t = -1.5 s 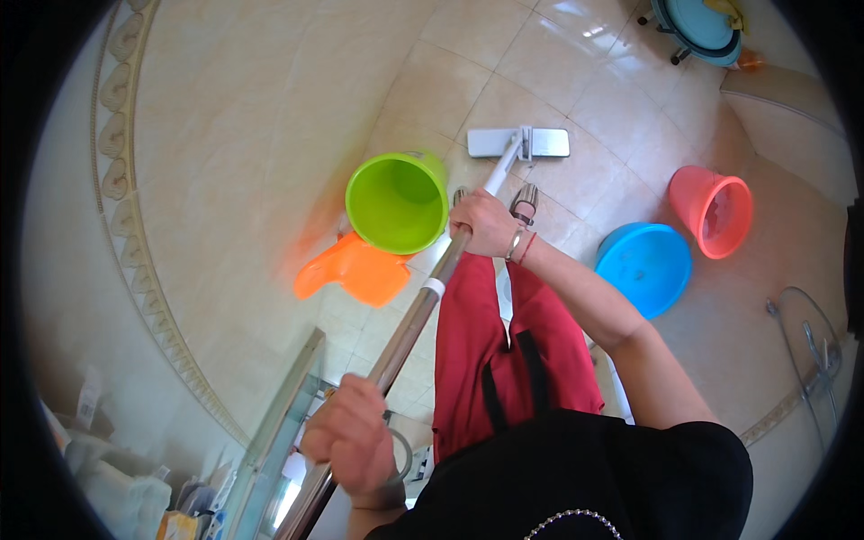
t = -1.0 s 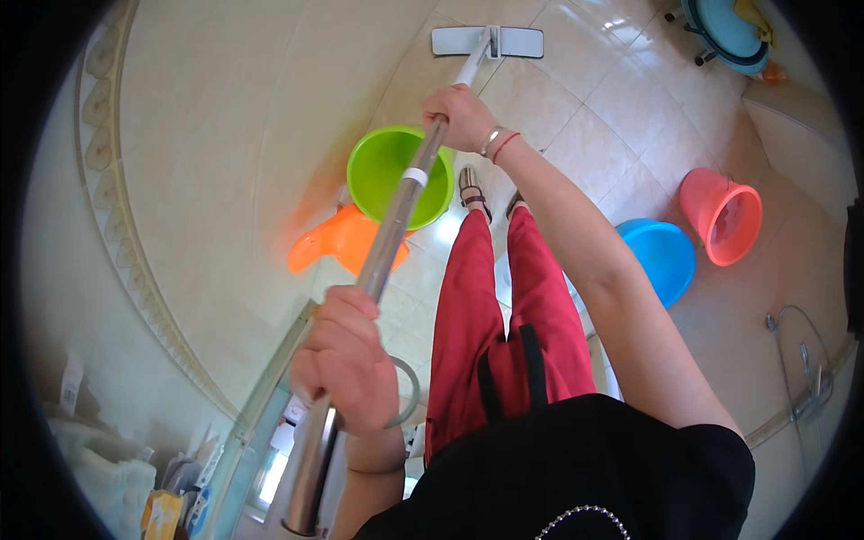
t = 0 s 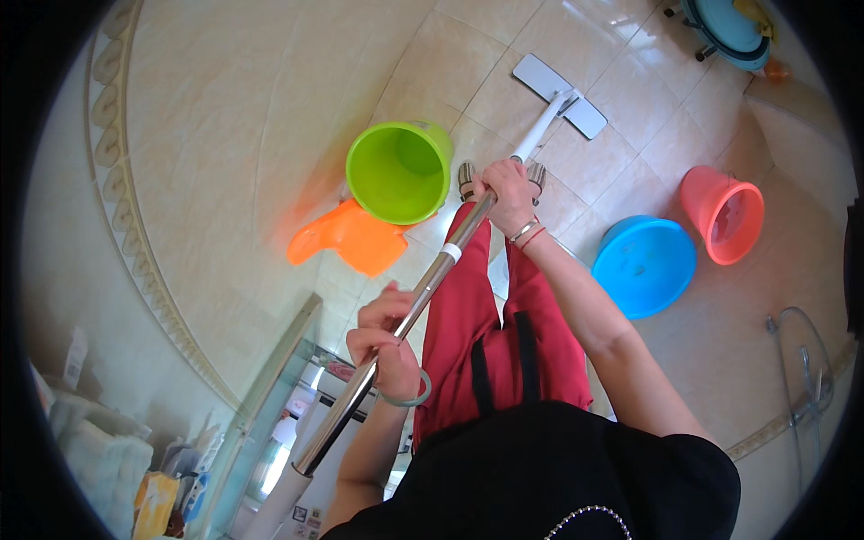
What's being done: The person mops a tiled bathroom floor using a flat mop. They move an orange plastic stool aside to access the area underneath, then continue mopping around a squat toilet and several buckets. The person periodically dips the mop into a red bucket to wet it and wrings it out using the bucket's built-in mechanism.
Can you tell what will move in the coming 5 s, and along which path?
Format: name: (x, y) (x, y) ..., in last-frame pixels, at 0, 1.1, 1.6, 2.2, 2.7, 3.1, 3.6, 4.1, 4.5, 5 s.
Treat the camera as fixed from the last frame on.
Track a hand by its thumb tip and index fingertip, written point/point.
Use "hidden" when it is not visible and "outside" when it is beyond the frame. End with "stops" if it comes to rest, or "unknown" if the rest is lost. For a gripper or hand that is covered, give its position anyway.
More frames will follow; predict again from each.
flat mop with steel handle: (451, 252) (417, 269) (397, 256) (363, 199) (359, 193) (382, 219) (430, 212) (426, 214) (502, 202) (466, 229)
green plastic bucket: (400, 171) (391, 164) (394, 153) (452, 44) (468, 22) (606, 54) stops
left hand: (388, 357)/(391, 336) (459, 231)/(459, 190) (440, 189)/(427, 146) (363, 85)/(388, 68) (386, 68)/(407, 57) (411, 77)/(427, 67) (390, 191)/(389, 160) (368, 273)/(379, 289) (519, 264)/(500, 286) (463, 274)/(459, 296)
right hand: (478, 180)/(486, 185) (415, 152)/(433, 132) (437, 136)/(437, 126) (511, 67)/(514, 60) (504, 51)/(508, 47) (509, 120)/(488, 100) (454, 163)/(467, 165) (461, 162)/(474, 164) (513, 154)/(512, 151) (478, 166)/(488, 168)

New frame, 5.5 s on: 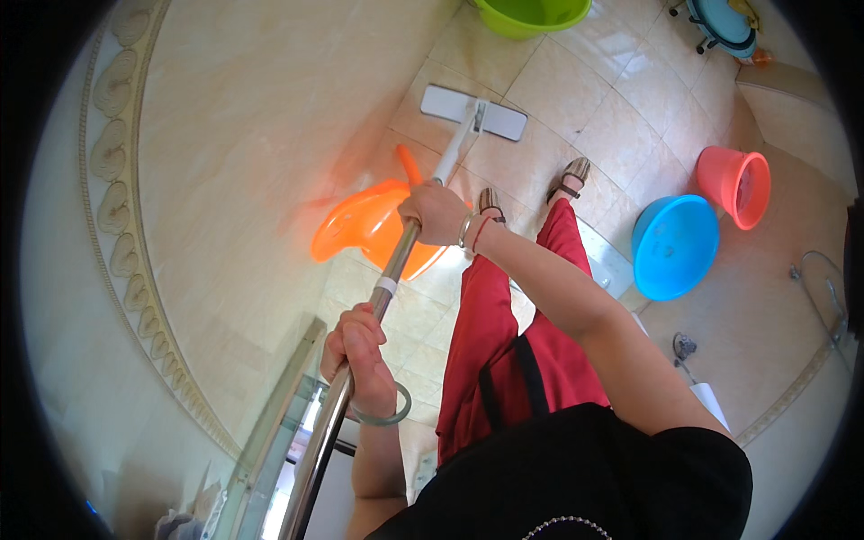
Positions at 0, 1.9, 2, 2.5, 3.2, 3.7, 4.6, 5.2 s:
flat mop with steel handle: (386, 286) (507, 246) (500, 242) (390, 153) (516, 195) (647, 226) (703, 163) (606, 259)
left hand: (353, 327)/(365, 353) (581, 371)/(558, 376) (576, 371)/(554, 378) (384, 208)/(392, 216) (599, 261)/(602, 285) (745, 311)/(730, 322) (771, 225)/(757, 247) (664, 359)/(632, 390)
right hand: (413, 224)/(419, 223) (492, 192)/(501, 189) (483, 187)/(492, 184) (406, 117)/(410, 117) (494, 160)/(505, 155) (591, 186)/(597, 185) (657, 119)/(660, 126) (570, 193)/(578, 205)

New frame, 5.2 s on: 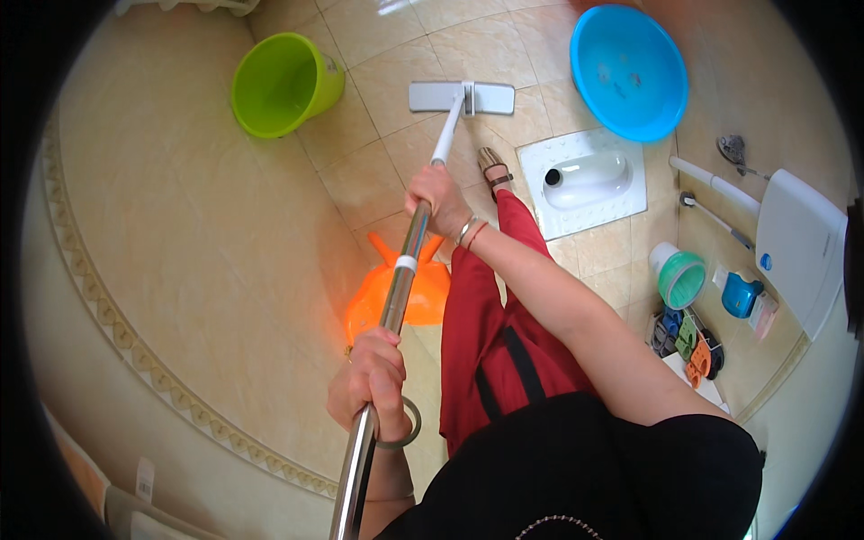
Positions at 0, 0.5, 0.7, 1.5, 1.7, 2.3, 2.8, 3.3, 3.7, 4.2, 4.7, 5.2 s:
flat mop with steel handle: (406, 263) (412, 249) (435, 165) (490, 101) (480, 155) (423, 273) (453, 291) (535, 259) (482, 296) (424, 311) (392, 246) (409, 277)
left hand: (374, 367)/(387, 396) (383, 390)/(396, 404) (414, 286)/(417, 321) (500, 138)/(480, 187) (486, 235)/(468, 269) (413, 386)/(384, 403) (477, 434)/(425, 435) (550, 362)/(517, 370) (490, 411)/(455, 419) (448, 442)/(406, 451) (383, 367)/(393, 386) (400, 385)/(415, 404)
right hand: (408, 203)/(417, 207) (417, 193)/(427, 195) (434, 124)/(440, 125) (480, 73)/(490, 80) (475, 110)/(485, 117) (428, 207)/(441, 219) (453, 221)/(462, 226) (527, 194)/(539, 207) (483, 220)/(493, 236) (421, 235)/(437, 245) (384, 182)/(397, 175) (400, 209)/(412, 208)

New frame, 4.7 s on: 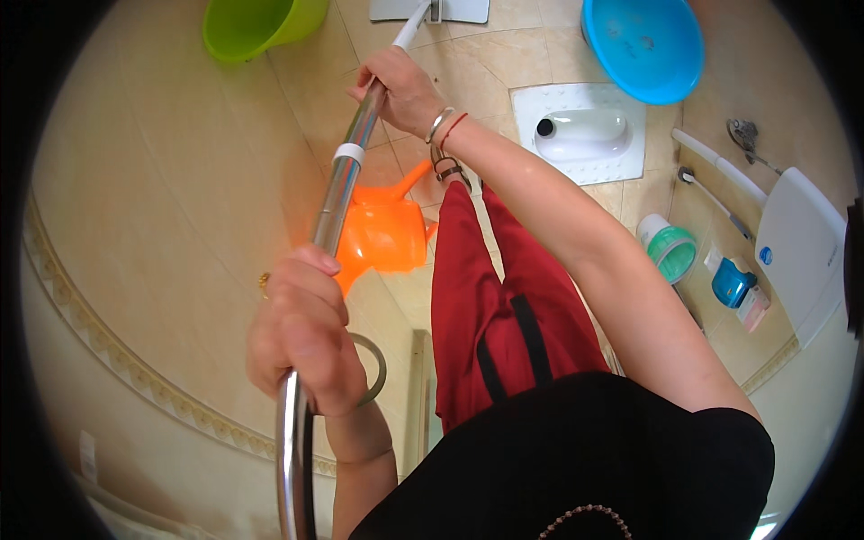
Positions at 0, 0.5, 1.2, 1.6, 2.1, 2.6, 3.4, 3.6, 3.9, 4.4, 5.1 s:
flat mop with steel handle: (350, 154) (370, 199) (409, 334) (422, 353) (414, 355) (331, 331) (372, 346) (395, 351) (410, 350) (367, 365) (342, 338)
left hand: (304, 321)/(327, 350) (339, 349)/(362, 376) (379, 427)/(392, 440) (394, 435)/(400, 446) (377, 434)/(383, 448) (324, 429)/(344, 435) (341, 437)/(364, 451) (364, 441)/(385, 453) (365, 432)/(385, 446) (356, 463)/(377, 467) (329, 431)/(348, 439)
right hand: (355, 91)/(371, 82) (371, 125)/(386, 124) (416, 256)/(427, 260) (429, 283)/(438, 289) (428, 289)/(436, 293) (324, 257)/(327, 255) (379, 270)/(385, 270) (402, 275)/(410, 276) (424, 279)/(430, 278) (364, 285)/(367, 283) (348, 264)/(350, 259)

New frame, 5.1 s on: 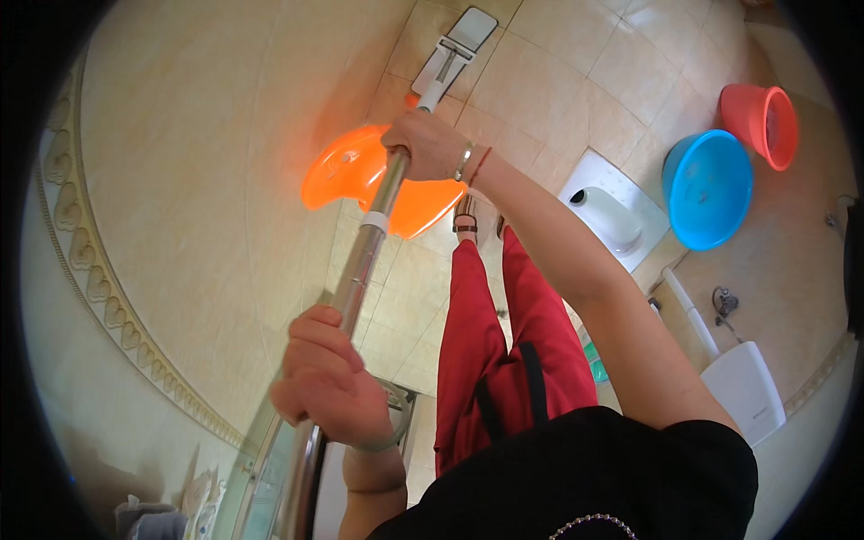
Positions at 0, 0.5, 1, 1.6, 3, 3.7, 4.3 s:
flat mop with steel handle: (375, 223) (451, 275) (437, 301) (373, 301) (397, 300) (378, 302) (383, 308)
small orange plastic chair: (367, 173) (367, 173) (367, 173) (368, 181) (389, 186) (398, 102) (406, 91)
left hand: (307, 358)/(331, 389) (413, 403)/(398, 440) (391, 402)/(375, 421) (384, 255)/(381, 205) (359, 173)/(354, 158) (346, 110)/(334, 92) (342, 100)/(334, 80)
right hand: (403, 156)/(415, 151) (467, 203)/(476, 206) (471, 255)/(464, 240) (382, 153)/(385, 124) (385, 152)/(379, 144) (396, 48)/(384, 40) (406, 13)/outside

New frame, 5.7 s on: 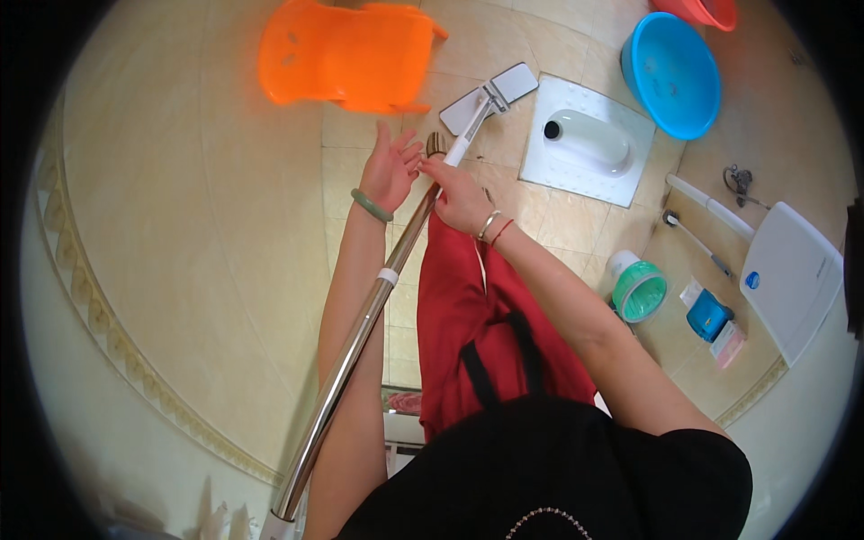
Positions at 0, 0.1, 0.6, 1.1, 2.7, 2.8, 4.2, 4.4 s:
flat mop with steel handle: (387, 277) (389, 266) (394, 255) (433, 176) (339, 373) (337, 375) (515, 394) (512, 385)
left hand: (377, 119)/(415, 130) (377, 113)/(413, 126) (416, 239)/(416, 201) (424, 252)/(422, 237) (306, 440)/(323, 446) (306, 441)/(323, 447) (537, 441)/(516, 448) (533, 436)/(514, 446)
right hand: (440, 191)/(420, 163) (435, 195)/(418, 167) (429, 195)/(436, 190) (445, 128)/(456, 127) (358, 305)/(367, 309) (352, 308)/(361, 311) (511, 343)/(512, 350) (510, 334)/(511, 340)

